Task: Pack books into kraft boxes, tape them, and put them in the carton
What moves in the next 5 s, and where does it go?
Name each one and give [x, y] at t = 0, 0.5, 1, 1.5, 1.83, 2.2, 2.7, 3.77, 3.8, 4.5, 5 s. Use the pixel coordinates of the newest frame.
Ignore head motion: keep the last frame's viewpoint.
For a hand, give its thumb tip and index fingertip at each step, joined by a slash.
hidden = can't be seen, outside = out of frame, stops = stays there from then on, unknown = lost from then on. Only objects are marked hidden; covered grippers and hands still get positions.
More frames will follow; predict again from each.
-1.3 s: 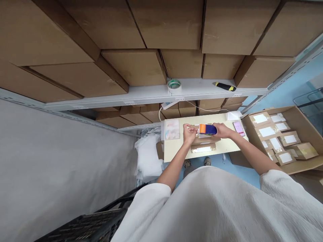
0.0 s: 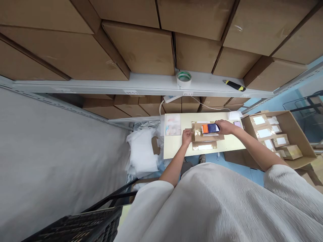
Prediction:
orange and blue tape dispenser: [210, 128] [210, 128] [213, 129] [224, 127] [238, 128] [241, 129] [240, 130] [228, 131] [228, 130] [231, 127] [231, 130]
left hand: [193, 132]/[189, 131] [193, 132]/[194, 128] [201, 137]/[201, 126] [201, 137]/[201, 127] [200, 136]/[200, 126] [200, 136]/[199, 126] [200, 136]/[200, 126] [200, 136]/[202, 126] stops
right hand: [217, 132]/[215, 127] [217, 133]/[214, 127] [220, 134]/[216, 129] [225, 135]/[223, 128] [239, 136]/[237, 129] [243, 136]/[241, 130] [242, 135]/[239, 130] [227, 137]/[227, 131] [227, 137]/[228, 131] [230, 130]/[231, 130] [228, 134]/[229, 134]

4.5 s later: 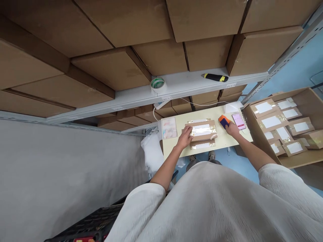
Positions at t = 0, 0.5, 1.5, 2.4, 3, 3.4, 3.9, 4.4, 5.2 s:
small kraft box: [202, 133] [201, 134] [201, 133] [201, 133] [201, 131] [196, 126] [195, 128] [198, 128] [200, 128]
orange and blue tape dispenser: [225, 122] [224, 126] [223, 132] stops
left hand: [192, 137]/[193, 127] [192, 137]/[193, 127] [190, 127]/[186, 122] [187, 137]/[185, 133] [183, 125]/[180, 121] [180, 130]/[178, 127] [185, 131]/[185, 124] [190, 140]/[189, 132] [172, 132]/[173, 127]
right hand: [226, 125]/[229, 124] [225, 130]/[227, 128] [213, 122]/[214, 120] [215, 132]/[216, 130] [215, 122]/[217, 117] unknown

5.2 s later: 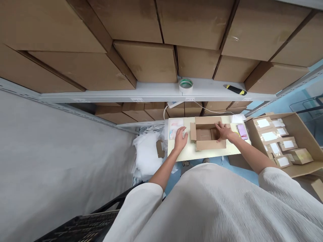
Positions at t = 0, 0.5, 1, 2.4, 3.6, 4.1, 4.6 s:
pastel-covered book: [175, 128] [177, 129] [176, 129] [204, 113] [216, 132] stops
left hand: [186, 133]/[187, 128] [171, 134]/[164, 130] [173, 133]/[169, 132] [192, 121]/[188, 116] [194, 126]/[192, 122] [200, 135]/[197, 127] [198, 133]/[194, 121]
right hand: [215, 141]/[214, 125] [217, 143]/[216, 124] [218, 144]/[216, 124] [216, 141]/[216, 123] [230, 125]/[226, 123] [225, 125]/[223, 124] [223, 122]/[222, 116]

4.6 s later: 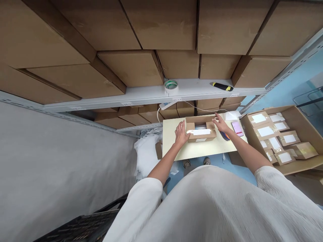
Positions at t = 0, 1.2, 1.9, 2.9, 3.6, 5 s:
orange and blue tape dispenser: [225, 135] [227, 132] [218, 120] [207, 123] [215, 124] [196, 127]
left hand: [190, 133]/[184, 120] [191, 137]/[193, 130] [192, 136]/[194, 130] [192, 136]/[194, 130] [201, 121]/[199, 121] [180, 130]/[174, 128]
right hand: [213, 120]/[213, 114] [224, 136]/[225, 136] [223, 120]/[220, 121] [210, 129]/[215, 123] [216, 131]/[220, 124] [209, 130]/[207, 126]

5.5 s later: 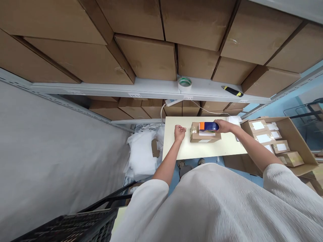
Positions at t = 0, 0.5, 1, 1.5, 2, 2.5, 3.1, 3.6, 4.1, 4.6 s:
orange and blue tape dispenser: [208, 126] [207, 126] [207, 127] [207, 128] [226, 129] [232, 131] [224, 130] [221, 134] [236, 130] [222, 102]
left hand: [186, 129]/[181, 128] [190, 131]/[186, 130] [192, 132]/[189, 130] [197, 137]/[197, 125] [195, 136]/[196, 125] [195, 136]/[195, 124] [196, 136]/[196, 124] [195, 136]/[196, 124] [196, 136]/[198, 126] [196, 136]/[198, 127]
right hand: [215, 132]/[214, 128] [214, 131]/[213, 127] [214, 132]/[213, 127] [214, 133]/[212, 128] [234, 134]/[232, 129] [240, 135]/[237, 131] [232, 134]/[227, 129] [224, 138]/[223, 131] [238, 126]/[237, 130] [228, 107]/[224, 102]

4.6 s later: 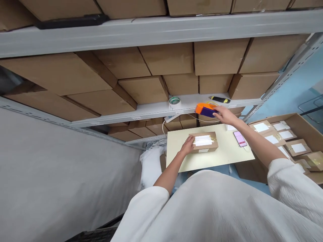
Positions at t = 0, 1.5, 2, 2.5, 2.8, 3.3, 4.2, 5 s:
orange and blue tape dispenser: [207, 111] [196, 98] stops
white label strip: [231, 126] [231, 126] [231, 126] [233, 123] [234, 123] [232, 124] [235, 121] [235, 121]
left hand: [194, 146]/[196, 137] [193, 146]/[196, 139] [207, 139]/[209, 134] [227, 136]/[228, 132] [227, 136]/[228, 131] [227, 137]/[229, 134] [233, 123]/[233, 121] [223, 122]/[221, 119]
right hand: [213, 114]/[210, 110] [203, 146]/[203, 139] [227, 135]/[224, 135] [236, 124]/[234, 124] [227, 127]/[227, 126] [228, 126]/[229, 126] [239, 122]/[238, 122] [249, 121]/[247, 121]

